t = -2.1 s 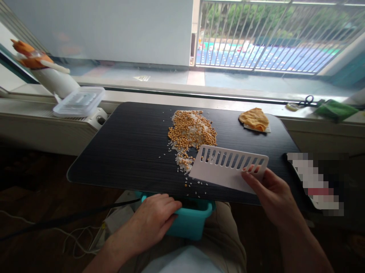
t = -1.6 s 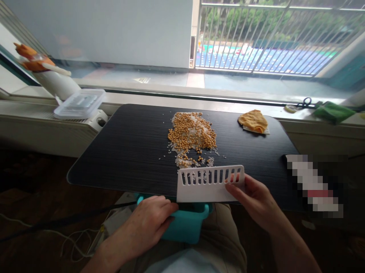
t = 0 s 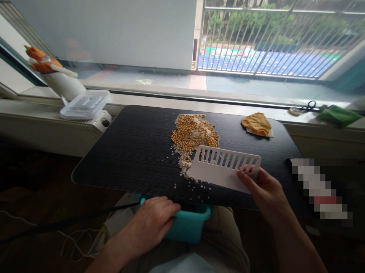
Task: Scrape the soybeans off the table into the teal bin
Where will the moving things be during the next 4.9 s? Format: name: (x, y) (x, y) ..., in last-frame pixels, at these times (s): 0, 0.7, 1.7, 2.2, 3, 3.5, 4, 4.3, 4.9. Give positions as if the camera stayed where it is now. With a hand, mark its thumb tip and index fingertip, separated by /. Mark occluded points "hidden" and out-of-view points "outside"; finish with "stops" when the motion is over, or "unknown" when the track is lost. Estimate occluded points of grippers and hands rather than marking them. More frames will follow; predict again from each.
white slotted plastic scraper: (224, 168) (207, 180) (226, 166) (223, 172) (229, 163) (222, 161) (225, 165) (229, 184) (223, 168)
teal plastic bin: (180, 220) (169, 217) (179, 223) (178, 222) stops
left hand: (171, 218)/(179, 217) (159, 216)/(167, 213) (167, 220)/(176, 223) (168, 222)/(177, 221) (169, 220)/(177, 220) stops
right hand: (238, 172)/(238, 172) (223, 180)/(221, 180) (239, 171)/(241, 173) (237, 175)/(236, 175) (241, 169)/(242, 170) (234, 166)/(235, 166) (238, 170)/(239, 170) (245, 187)/(243, 184) (236, 172)/(236, 172)

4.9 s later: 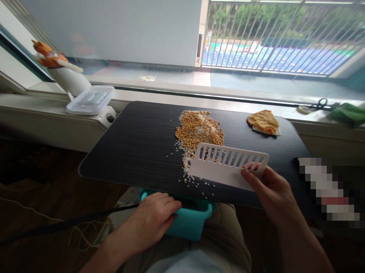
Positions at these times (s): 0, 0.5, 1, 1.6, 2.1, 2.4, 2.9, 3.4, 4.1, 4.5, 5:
white slotted plastic scraper: (228, 165) (227, 165) (223, 166) (220, 155) (223, 160) (223, 159) (225, 161) (217, 172) (231, 195) (249, 173) (249, 170)
teal plastic bin: (181, 215) (181, 214) (179, 214) (178, 213) (178, 213) (178, 212) (177, 212) (178, 213) (189, 221) (192, 217) (194, 215)
left hand: (172, 214)/(181, 213) (173, 213)/(180, 213) (171, 214)/(178, 214) (169, 213)/(175, 214) (169, 213)/(175, 214) (169, 212)/(176, 213) (169, 213)/(176, 212) (169, 213)/(176, 212) (183, 219)/(192, 215) (182, 218)/(194, 214) (181, 217)/(194, 214)
right hand: (242, 169)/(242, 169) (243, 169)/(242, 169) (237, 169)/(237, 170) (233, 159)/(235, 160) (237, 162)/(238, 164) (236, 162)/(237, 164) (237, 165)/(238, 165) (232, 175)/(231, 175) (257, 208)/(247, 198) (264, 183)/(258, 179) (265, 176)/(260, 175)

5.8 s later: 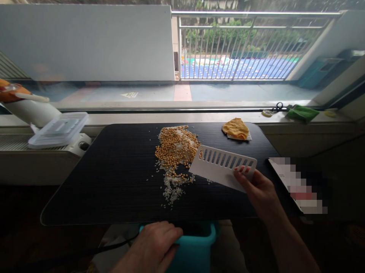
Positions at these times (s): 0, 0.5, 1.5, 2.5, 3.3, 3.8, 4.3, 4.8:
white slotted plastic scraper: (222, 168) (217, 171) (249, 171) (238, 186) (221, 176) (219, 175) (210, 181) (206, 199)
teal plastic bin: (182, 245) (182, 247) (195, 248) (194, 247) (186, 247) (185, 247) (179, 247) (177, 247)
left hand: (169, 247)/(180, 245) (170, 246)/(181, 245) (186, 247)/(195, 247) (185, 246)/(192, 247) (176, 247)/(183, 247) (174, 246)/(182, 246) (169, 245)/(178, 244) (167, 246)/(175, 244)
right hand: (234, 171)/(234, 171) (232, 173)/(231, 173) (260, 178)/(261, 177) (254, 192)/(251, 191) (236, 178)/(235, 178) (233, 178)/(233, 178) (224, 183)/(223, 183) (224, 197)/(221, 196)

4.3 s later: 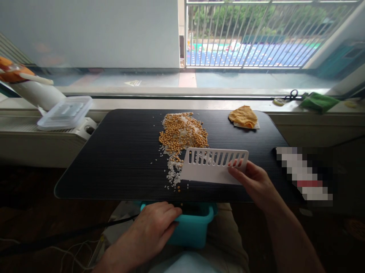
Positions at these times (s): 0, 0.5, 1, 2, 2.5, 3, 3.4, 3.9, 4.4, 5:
white slotted plastic scraper: (214, 165) (209, 182) (188, 179) (242, 158) (223, 155) (227, 159) (239, 173) (221, 157) (218, 158) (223, 161)
teal plastic bin: (181, 224) (179, 224) (170, 224) (184, 223) (181, 224) (182, 223) (187, 223) (181, 226) (179, 225) (179, 223)
left hand: (172, 222)/(180, 221) (170, 222)/(177, 221) (162, 223)/(172, 221) (175, 221)/(182, 223) (171, 221)/(180, 223) (172, 221)/(180, 222) (178, 221)/(186, 222) (171, 224)/(179, 224) (168, 223)/(177, 223) (170, 221)/(178, 221)
right hand: (229, 167)/(228, 168) (228, 180)/(225, 180) (205, 180)/(204, 183) (251, 164)/(252, 164) (235, 159)/(236, 162) (240, 163)/(241, 164) (253, 174)/(251, 174) (233, 162)/(235, 163) (231, 161)/(232, 161) (237, 165)/(237, 164)

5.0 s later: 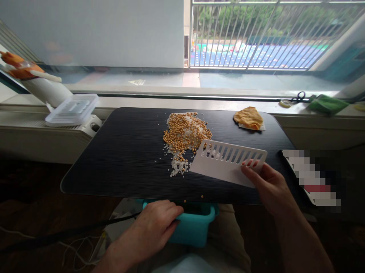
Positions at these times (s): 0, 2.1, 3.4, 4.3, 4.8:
white slotted plastic scraper: (228, 162) (291, 176) (260, 148) (262, 151) (275, 174)
teal plastic bin: (182, 223) (224, 229) (218, 226) stops
left hand: (173, 221)/(181, 220) (215, 225)/(222, 226) (211, 224)/(219, 225) stops
right hand: (243, 166)/(242, 166) (306, 187)/(307, 184) (275, 150)/(276, 152) (281, 153)/(281, 155) (296, 180)/(295, 180)

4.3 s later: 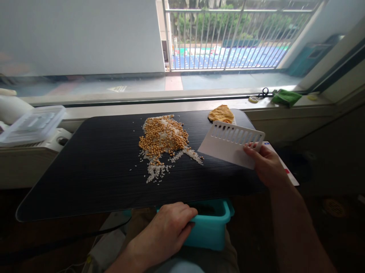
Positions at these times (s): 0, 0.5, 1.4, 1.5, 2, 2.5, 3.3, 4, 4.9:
white slotted plastic scraper: (231, 145) (244, 165) (217, 132) (215, 134) (212, 140) (219, 141) (219, 144) (218, 157) (271, 163)
teal plastic bin: (197, 224) (197, 224) (197, 225) (197, 224) (197, 225) (197, 224) (197, 223) (198, 223) (219, 219)
left hand: (189, 224)/(197, 223) (190, 223)/(197, 223) (188, 225)/(196, 224) (188, 225)/(196, 225) (188, 224)/(196, 225) (189, 224)/(197, 224) (189, 225)/(197, 224) (189, 223)/(197, 223) (211, 220)/(216, 220)
right hand: (244, 145)/(247, 146) (259, 167)/(260, 167) (227, 133)/(231, 135) (225, 133)/(229, 136) (223, 139)/(227, 142) (231, 142)/(234, 144) (231, 145)/(233, 146) (233, 159)/(232, 159) (281, 168)/(284, 170)

